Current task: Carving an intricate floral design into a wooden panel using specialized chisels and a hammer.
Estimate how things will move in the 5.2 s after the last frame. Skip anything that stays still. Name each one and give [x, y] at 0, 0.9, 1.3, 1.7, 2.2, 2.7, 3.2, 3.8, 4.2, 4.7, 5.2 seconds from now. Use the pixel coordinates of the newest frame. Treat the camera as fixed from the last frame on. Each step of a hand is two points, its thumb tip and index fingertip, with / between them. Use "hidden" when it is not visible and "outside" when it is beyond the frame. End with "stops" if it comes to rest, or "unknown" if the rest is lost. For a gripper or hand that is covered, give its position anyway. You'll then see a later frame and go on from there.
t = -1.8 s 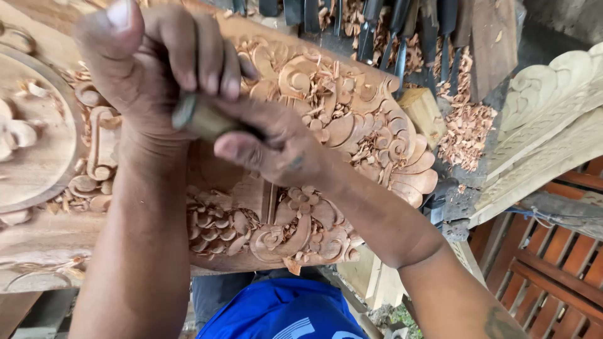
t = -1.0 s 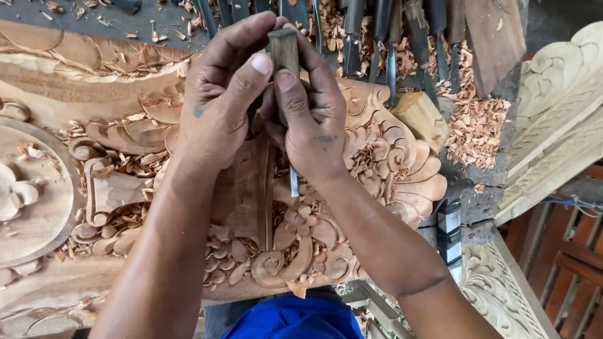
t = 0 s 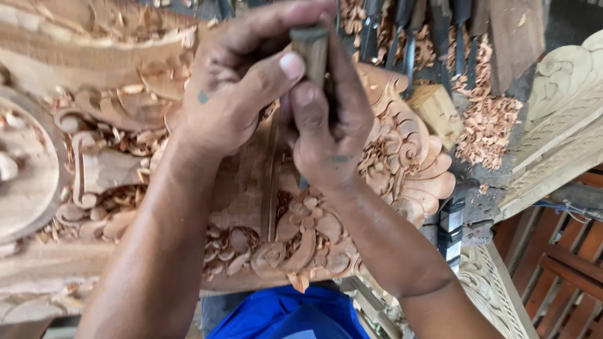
chisel with olive-brown wooden handle: [308, 94] [307, 87] [314, 81] [315, 85] [313, 93] [308, 100] [299, 103] [313, 95] [308, 94] [240, 140] [268, 104]
left hand: [289, 61]/[302, 27] [274, 57]/[300, 3] [311, 71]/[309, 4] [313, 81]/[312, 12] [307, 92]/[307, 25] [301, 105]/[317, 41] [303, 93]/[313, 42] [331, 62]/[335, 21] [278, 54]/[294, 5] outside/[200, 7] [229, 31]/[253, 34]
right hand: [305, 97]/[320, 31] [303, 75]/[319, 24] [307, 71]/[333, 26] [310, 78]/[340, 29] [310, 86]/[343, 42] [303, 104]/[340, 57] [292, 103]/[313, 50] [314, 90]/[334, 50] [315, 87]/[332, 31] [236, 153]/[200, 116] [266, 106]/[267, 53]

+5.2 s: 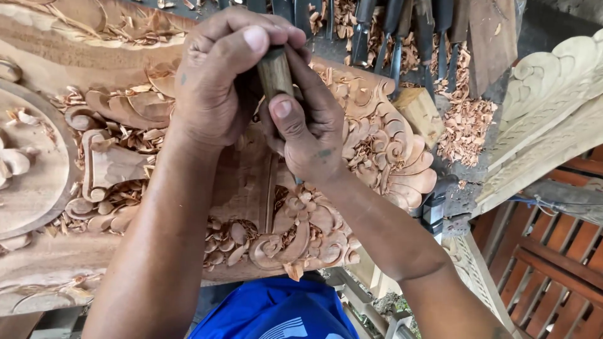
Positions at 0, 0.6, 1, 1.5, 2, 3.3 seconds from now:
chisel with olive-brown wooden handle: [283, 105] [294, 115] [410, 195] [397, 209] [394, 208] hidden
left hand: [253, 36]/[273, 39] [223, 22]/[249, 33] [244, 17]/[267, 21] [248, 22]/[271, 17] [247, 23]/[267, 20] outside
right hand: [281, 107]/[281, 56] [293, 114]/[292, 59] [456, 216]/[414, 178] [418, 233]/[396, 196] [423, 229]/[402, 196] [343, 193]/[323, 204]

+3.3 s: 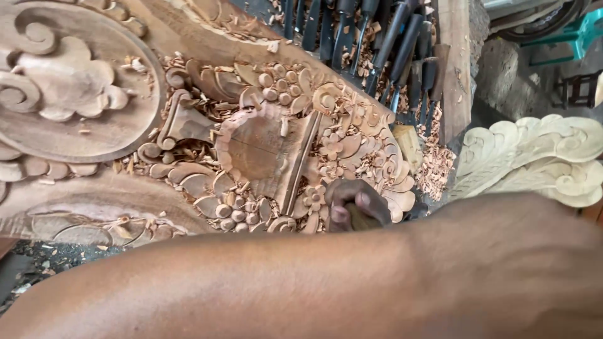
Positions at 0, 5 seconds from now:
right hand: [360, 191]/[338, 201] [448, 138]/[426, 113]

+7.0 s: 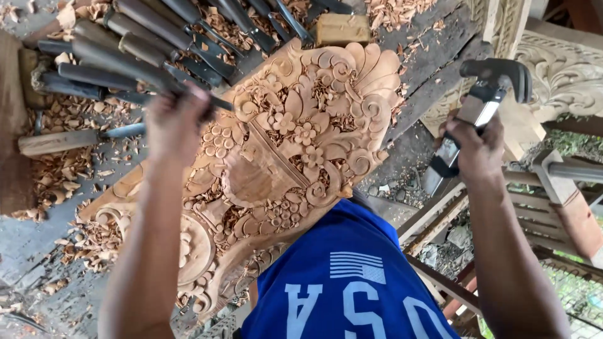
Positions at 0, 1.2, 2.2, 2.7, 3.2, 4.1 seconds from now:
claw hammer with black and silver handle: [476, 111] [354, 153] [500, 185] [420, 190] [429, 194] [388, 208]
narrow chisel with dark handle: [188, 92] hidden [350, 187] [327, 169] [340, 169] [303, 169]
left hand: [199, 92]/[198, 90] [297, 167]/[290, 156] [376, 216]/[368, 184] [342, 184]/[342, 165] [347, 185]/[349, 168] [287, 152]/[316, 169]
right hand: [456, 119]/[461, 104] [355, 170]/[321, 177] [463, 206]/[481, 160] [402, 202]/[381, 180] [382, 223]/[360, 184] [372, 225]/[349, 222]

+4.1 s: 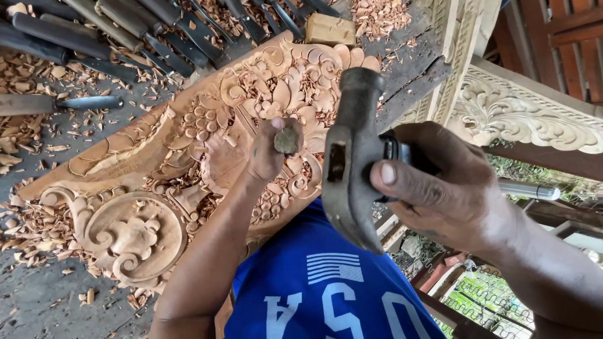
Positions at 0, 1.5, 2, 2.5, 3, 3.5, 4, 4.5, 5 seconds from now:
claw hammer with black and silver handle: [391, 165] [418, 181] [439, 160] [534, 81] [433, 81] [521, 72] [447, 31] [377, 89] [413, 95]
narrow chisel with dark handle: [286, 140] [299, 168] [350, 109] [317, 86] [346, 130] [330, 94] [318, 87] [303, 103] [342, 124]
left hand: [272, 118]/[298, 143] [349, 167]/[313, 152] [378, 126]/[366, 97] [344, 89]/[331, 81] [374, 146]/[355, 138] [343, 90]/[347, 104] [334, 85]/[335, 88] [311, 111]/[311, 98] [368, 133]/[353, 115]
right hand: [371, 185]/[367, 164] [413, 202]/[421, 158] [424, 179]/[438, 140] [470, 92]/[492, 56] [448, 60]/[432, 82] [499, 97]/[472, 73] [460, 47]/[439, 59] [375, 116]/[342, 81] [409, 112]/[397, 58]

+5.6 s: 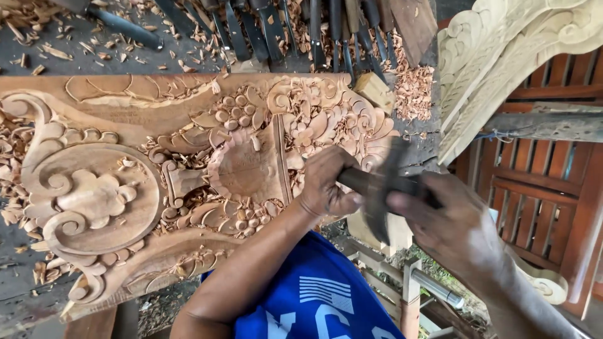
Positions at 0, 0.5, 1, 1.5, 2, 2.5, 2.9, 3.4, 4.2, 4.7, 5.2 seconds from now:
claw hammer with black and silver handle: [410, 191] [450, 186] [410, 164] [425, 193] [449, 169] [435, 152] [432, 142] [435, 169] [463, 150] [456, 147] [474, 154]
narrow chisel with dark handle: [349, 177] [361, 186] [307, 114] [290, 104] [292, 130] hidden hidden hidden hidden [331, 102] hidden
left hand: [366, 199]/[355, 174] [385, 209]/[372, 185] [300, 106]/[318, 115] [305, 115]/[298, 97] [311, 147]/[307, 140] [303, 154]/[309, 138] [311, 162]/[320, 147] [378, 162]/[369, 112] [358, 149]/[350, 131] [330, 144]/[335, 132] [352, 145]/[364, 126]
right hand: [408, 207]/[402, 192] [438, 198]/[454, 171] [412, 185]/[418, 151] [414, 193]/[433, 175] [439, 172]/[462, 149] [422, 170]/[450, 138] [417, 162]/[428, 137] [420, 181]/[429, 178] [440, 175]/[483, 167] [441, 175]/[459, 139] [457, 174]/[484, 145]

